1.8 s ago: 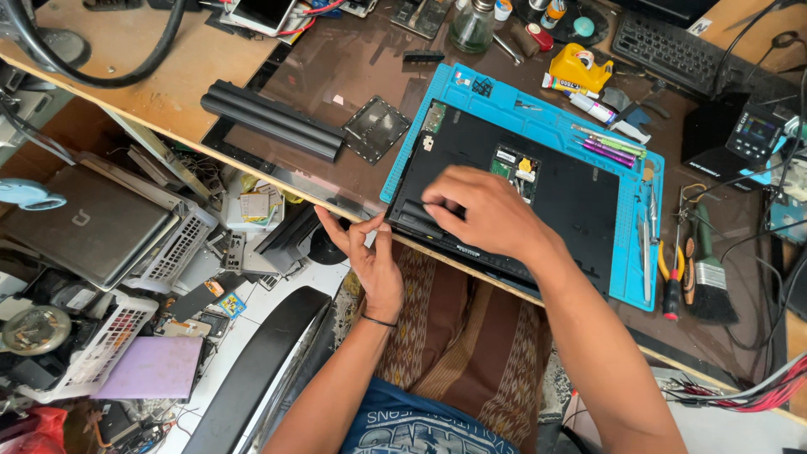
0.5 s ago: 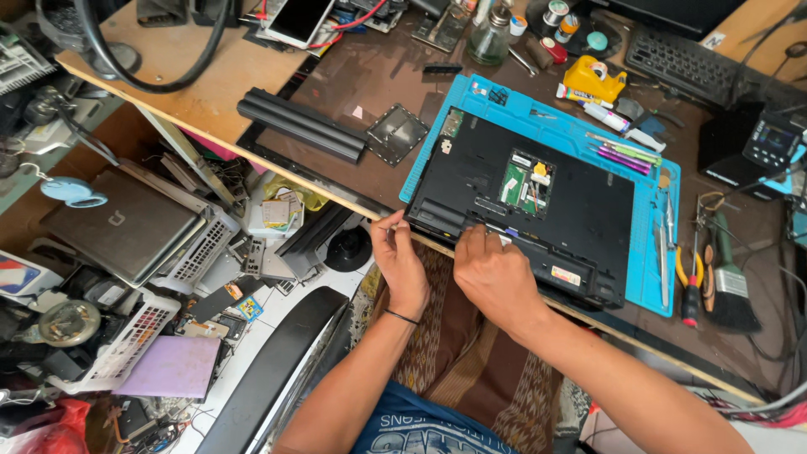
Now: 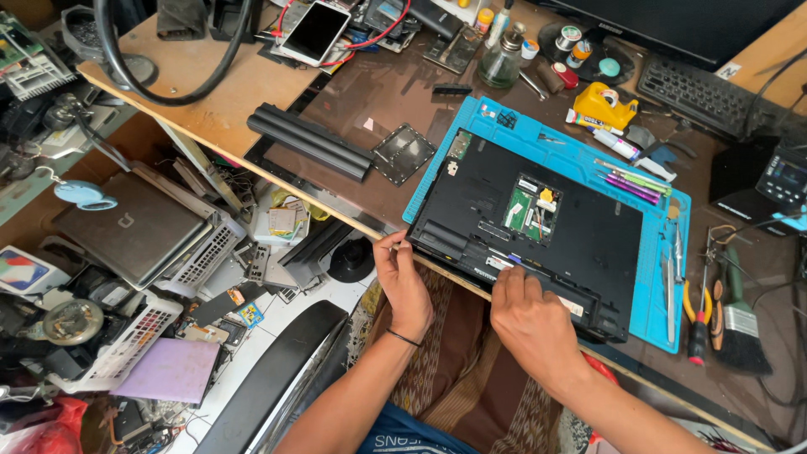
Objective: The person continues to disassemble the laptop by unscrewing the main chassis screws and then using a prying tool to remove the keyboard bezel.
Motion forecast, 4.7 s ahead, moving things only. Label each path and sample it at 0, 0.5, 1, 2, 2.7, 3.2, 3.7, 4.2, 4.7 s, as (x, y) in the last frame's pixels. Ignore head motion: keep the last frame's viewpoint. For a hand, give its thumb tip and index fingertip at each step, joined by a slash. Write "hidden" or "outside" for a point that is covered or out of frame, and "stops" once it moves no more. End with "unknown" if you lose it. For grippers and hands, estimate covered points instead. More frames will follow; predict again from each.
left hand: (402, 245)/(404, 237) (401, 243)/(403, 237) (402, 244)/(399, 240) (399, 248)/(396, 241) (618, 347)/(654, 337) (643, 354)/(640, 332) (649, 355)/(641, 333) (654, 350)/(642, 333) (637, 305)/(639, 279)
right hand: (518, 290)/(512, 272) (514, 285)/(505, 269) (541, 311)/(540, 292) (593, 337)/(578, 311) (625, 362)/(622, 337) (606, 368)/(620, 341) (606, 368)/(621, 341) (605, 367)/(622, 344) (642, 367)/(655, 339)

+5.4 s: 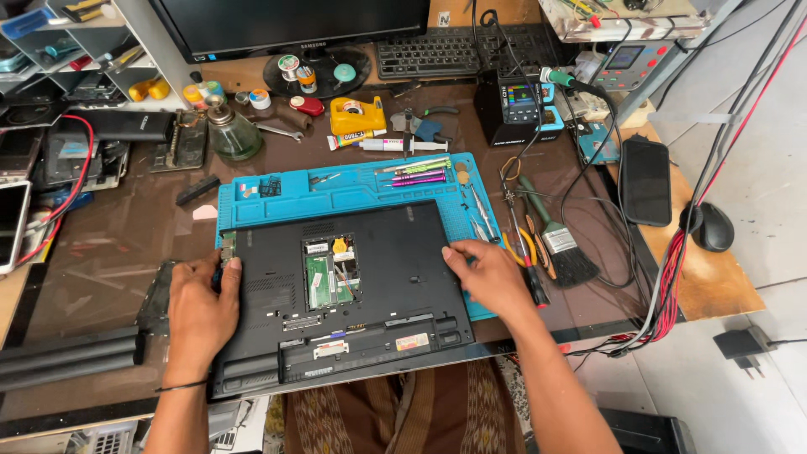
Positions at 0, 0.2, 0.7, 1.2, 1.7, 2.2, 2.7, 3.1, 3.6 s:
black ThinkPad laptop: (338, 294) (339, 297) (343, 294) (347, 283) (331, 232) (328, 261) (314, 292) (324, 335) (331, 327)
left hand: (234, 261)/(221, 254) (233, 263)/(220, 255) (230, 262)/(219, 252) (203, 265)/(190, 243) (165, 258)/(117, 218) (142, 271)/(131, 240) (163, 292)/(133, 295) (165, 368)/(131, 352) (158, 369)/(110, 384)
right hand: (449, 255)/(450, 253) (451, 254)/(449, 252) (443, 249)/(451, 247) (474, 246)/(475, 222) (488, 215)/(496, 179) (500, 193)/(493, 174) (387, 259)/(378, 248) (371, 326)/(343, 302) (483, 297)/(443, 270)

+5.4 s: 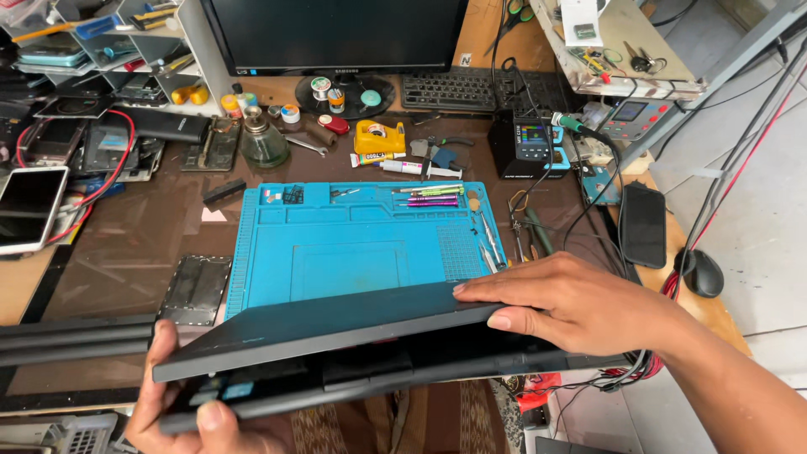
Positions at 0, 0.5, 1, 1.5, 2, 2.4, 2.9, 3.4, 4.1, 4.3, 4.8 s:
black ThinkPad laptop: (366, 351) (361, 313) (361, 323) (364, 322) (356, 256) stops
right hand: (497, 318)/(458, 295) (460, 166)/(477, 133) (494, 191)/(511, 170) (501, 199)/(514, 177) (493, 119)/(505, 114) (487, 125)/(496, 115) (481, 151)/(474, 146) (486, 199)/(486, 183) (465, 279)/(452, 259) (465, 277)/(452, 258) (458, 275)/(450, 254)

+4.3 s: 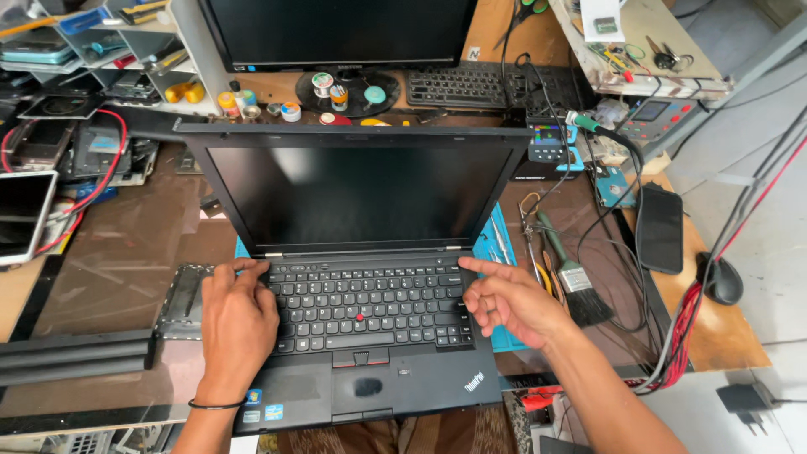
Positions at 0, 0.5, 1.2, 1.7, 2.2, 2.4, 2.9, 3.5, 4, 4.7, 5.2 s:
left hand: (258, 290)/(269, 269) (257, 292)/(267, 270) (246, 287)/(267, 268) (251, 277)/(268, 267) (256, 278)/(268, 265) (258, 277)/(270, 265) (269, 269)/(274, 265) (272, 255)/(273, 266) (272, 257)/(276, 260) (271, 255)/(273, 266) (274, 249)/(276, 260)
right hand: (476, 287)/(461, 265) (468, 284)/(459, 261) (480, 291)/(459, 259) (481, 296)/(460, 260) (474, 299)/(461, 261) (477, 302)/(464, 261) (444, 293)/(430, 258) (338, 266)/(325, 259) (323, 266)/(312, 260) (301, 267)/(312, 273) (308, 261)/(323, 274)

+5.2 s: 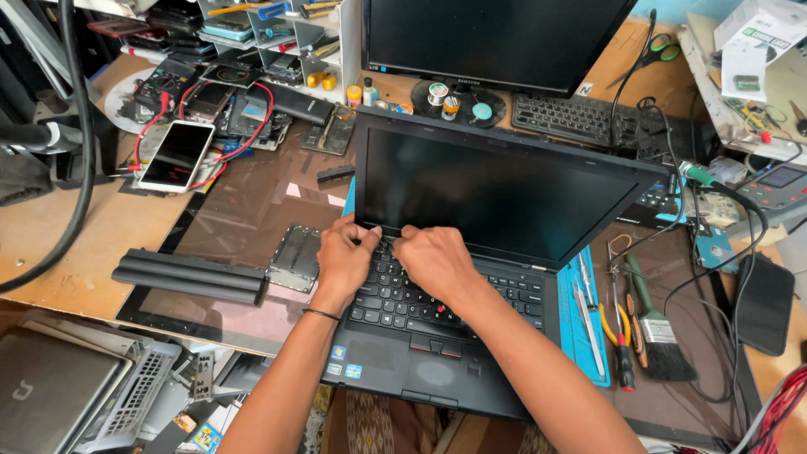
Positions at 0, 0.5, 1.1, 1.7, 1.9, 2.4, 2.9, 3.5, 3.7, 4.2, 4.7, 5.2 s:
left hand: (377, 231)/(375, 242) (377, 228)/(377, 238) (378, 229)/(376, 239) (371, 245)/(367, 240) (370, 244)/(367, 240) (369, 244)/(353, 240) (368, 245)/(348, 237) (361, 244)/(355, 241) (355, 253)/(367, 240) (369, 250)/(371, 242) (370, 249)/(371, 242) (377, 251)/(374, 247)
right hand: (404, 249)/(415, 264) (401, 251)/(412, 264) (401, 252)/(411, 263) (469, 288)/(462, 281) (503, 304)/(493, 294) (565, 322)/(557, 305) (562, 334)/(556, 313) (561, 334)/(556, 314) (561, 333)/(557, 313) (560, 335)/(557, 315) (499, 298)/(493, 286) (412, 264)/(405, 250)

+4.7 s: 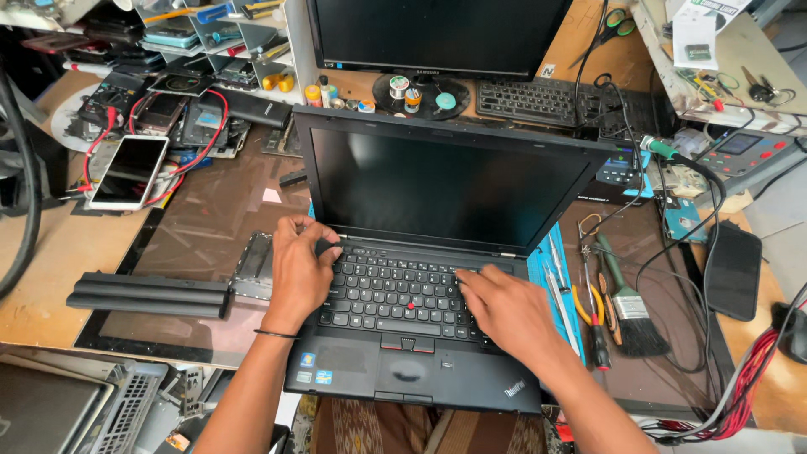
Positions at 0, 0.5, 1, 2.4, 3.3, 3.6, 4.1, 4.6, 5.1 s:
right hand: (465, 288)/(459, 276) (378, 261)/(371, 247) (369, 263)/(373, 248) (398, 266)/(395, 247) (438, 271)/(437, 255) (440, 270)/(437, 255) (470, 275)/(469, 258) (493, 278)/(491, 262) (511, 282)/(509, 266)

